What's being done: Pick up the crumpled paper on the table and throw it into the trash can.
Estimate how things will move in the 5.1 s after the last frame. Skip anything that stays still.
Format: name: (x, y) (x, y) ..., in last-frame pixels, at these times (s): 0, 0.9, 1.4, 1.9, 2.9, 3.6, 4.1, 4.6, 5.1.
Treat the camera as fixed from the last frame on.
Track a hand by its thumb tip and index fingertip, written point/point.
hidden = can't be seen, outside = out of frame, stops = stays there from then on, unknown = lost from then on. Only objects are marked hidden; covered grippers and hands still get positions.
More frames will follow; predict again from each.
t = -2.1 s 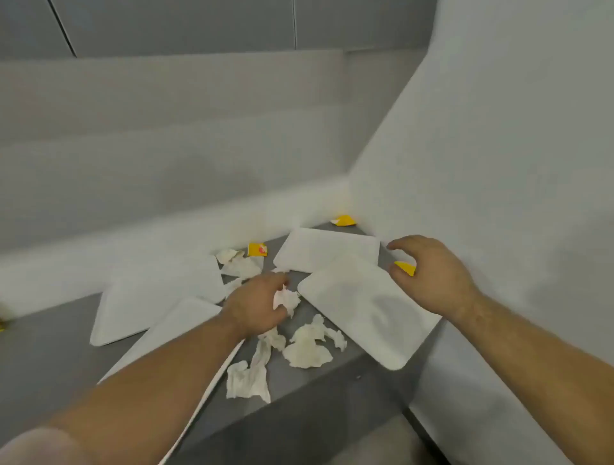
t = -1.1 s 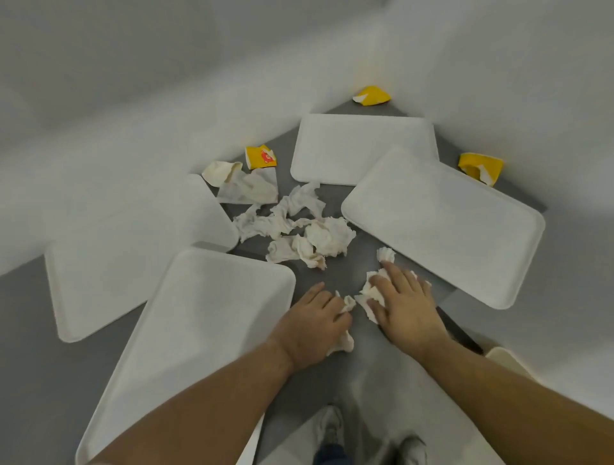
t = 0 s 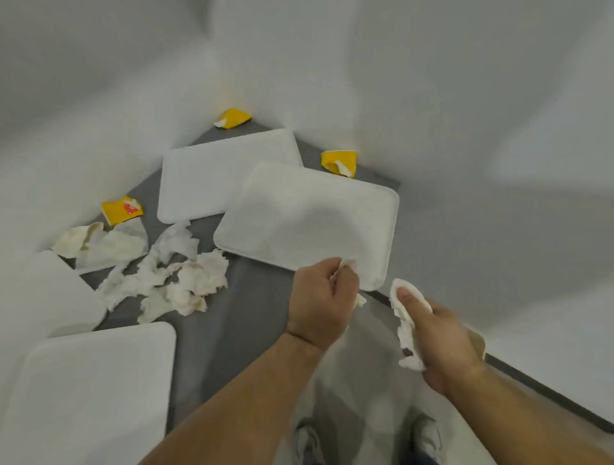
long crumpled white tissue: (353, 286) (465, 318) (449, 325) (450, 326) hidden hidden hidden hidden hidden
crumpled white tissue wad: (407, 321) (461, 335) (474, 339) (460, 335) hidden hidden hidden hidden hidden
ragged crumpled white tissue: (129, 282) (129, 282) (129, 282) (129, 282) (129, 282) (129, 282) (133, 279) (132, 281) (112, 286)
bunch of crumpled white tissues: (199, 272) (199, 272) (199, 272) (199, 272) (199, 272) (199, 272) (192, 273) (193, 277) (191, 287)
left hand: (345, 259)/(331, 294) (457, 291)/(449, 304) (440, 309)/(443, 320) (444, 318)/(446, 324) (374, 255)/(380, 254) (126, 309)/(113, 284) (153, 302)/(158, 281) (112, 291)/(113, 284) (97, 291)/(99, 290)

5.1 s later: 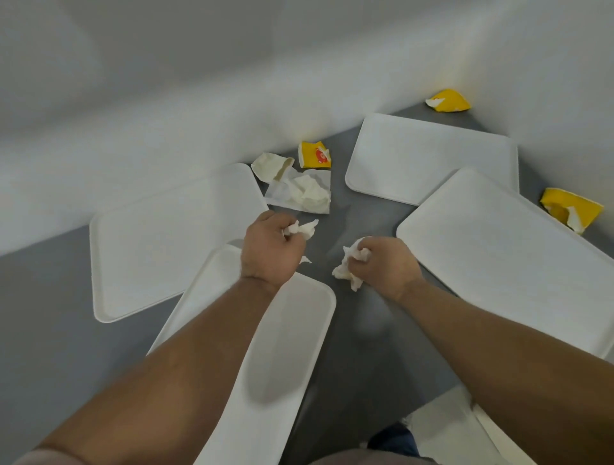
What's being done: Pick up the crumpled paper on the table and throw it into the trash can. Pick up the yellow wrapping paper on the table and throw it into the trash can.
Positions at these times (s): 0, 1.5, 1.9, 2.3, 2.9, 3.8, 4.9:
ragged crumpled white tissue: (301, 232) (362, 313) (475, 371) outside (576, 453) (578, 446) hidden
bunch of crumpled white tissues: (352, 264) (540, 314) outside outside outside outside hidden
left hand: (294, 233)/(295, 233) (355, 311)/(357, 303) (468, 350)/(478, 350) outside (578, 446)/(565, 440) (569, 435)/(572, 439) (438, 364)/(433, 357)
right hand: (356, 261)/(359, 271) (547, 303)/(542, 295) outside outside outside outside/(606, 462) outside

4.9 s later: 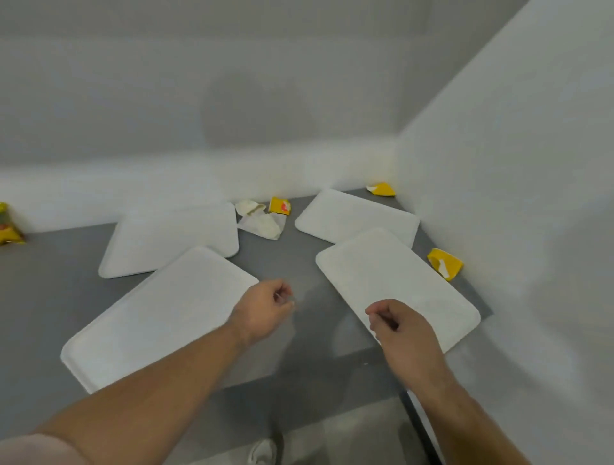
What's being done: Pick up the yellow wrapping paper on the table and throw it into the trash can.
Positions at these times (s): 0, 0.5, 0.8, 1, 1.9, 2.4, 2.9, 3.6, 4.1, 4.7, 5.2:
flat wrinkled white napkin: (263, 224) (263, 224) (263, 223) (265, 234) (210, 234) (226, 243) (332, 266) outside outside outside hidden
crushed off-white paper piece: (248, 207) (248, 207) (248, 207) (248, 207) (246, 210) (265, 234) (396, 279) outside outside outside hidden
left hand: (291, 303)/(290, 300) (255, 246)/(260, 223) (262, 237)/(272, 217) (261, 241)/(270, 233) (215, 227)/(206, 241) (227, 237)/(227, 236) (330, 259)/(333, 257) outside/(529, 463) outside outside (538, 427)/(535, 425)
right hand: (374, 315)/(368, 317) (293, 271)/(287, 271) (283, 262)/(279, 260) (279, 252)/(275, 253) (246, 223)/(250, 213) (271, 239)/(269, 237) (399, 288)/(398, 278) outside outside outside (606, 464)/(599, 452)

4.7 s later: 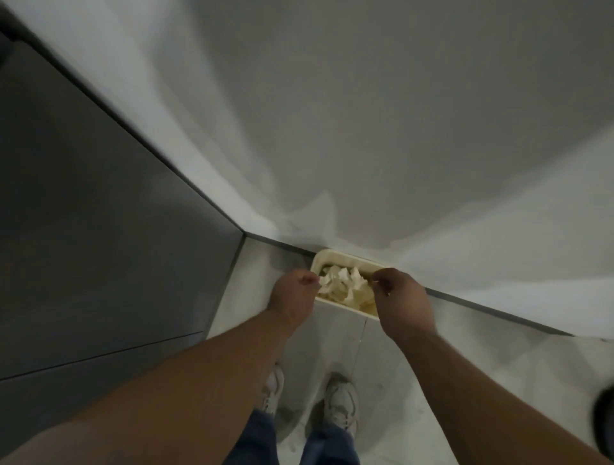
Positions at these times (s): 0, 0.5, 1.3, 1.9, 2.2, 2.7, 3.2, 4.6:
yellow wrapper with red logo: outside outside outside outside outside outside outside (264, 301)
folded yellow and white wrapper: outside outside outside outside outside outside outside (430, 356)
left hand: (316, 284)/(318, 281) outside/(34, 170) unknown
right hand: (377, 282)/(372, 276) (163, 38)/(118, 11) unknown

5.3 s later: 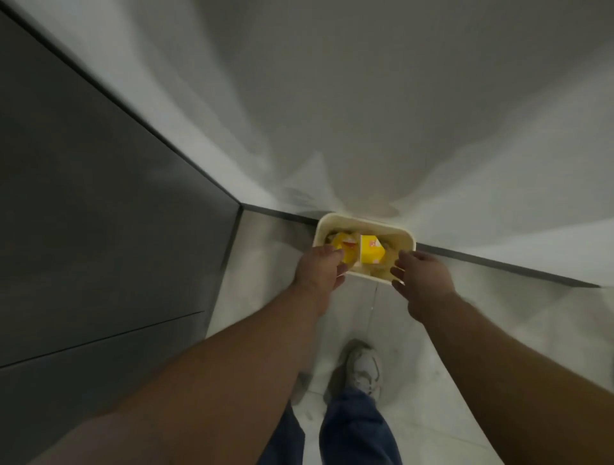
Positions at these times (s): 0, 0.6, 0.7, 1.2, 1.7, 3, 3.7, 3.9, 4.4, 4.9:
yellow wrapper with white tip: outside outside outside outside outside outside outside outside (428, 271) (348, 251)
left hand: (343, 252)/(342, 251) (298, 222)/(309, 232) (259, 173)/(278, 193) unknown
right hand: (398, 252)/(398, 254) (446, 164)/(418, 211) (477, 13)/(452, 172) unknown

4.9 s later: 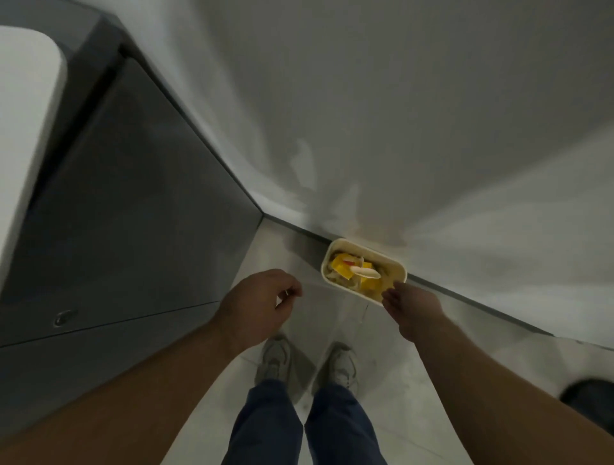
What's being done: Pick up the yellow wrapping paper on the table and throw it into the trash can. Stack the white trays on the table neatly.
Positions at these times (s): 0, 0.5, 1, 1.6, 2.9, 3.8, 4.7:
left hand: (293, 298)/(302, 293) (277, 314)/(286, 308) outside unknown

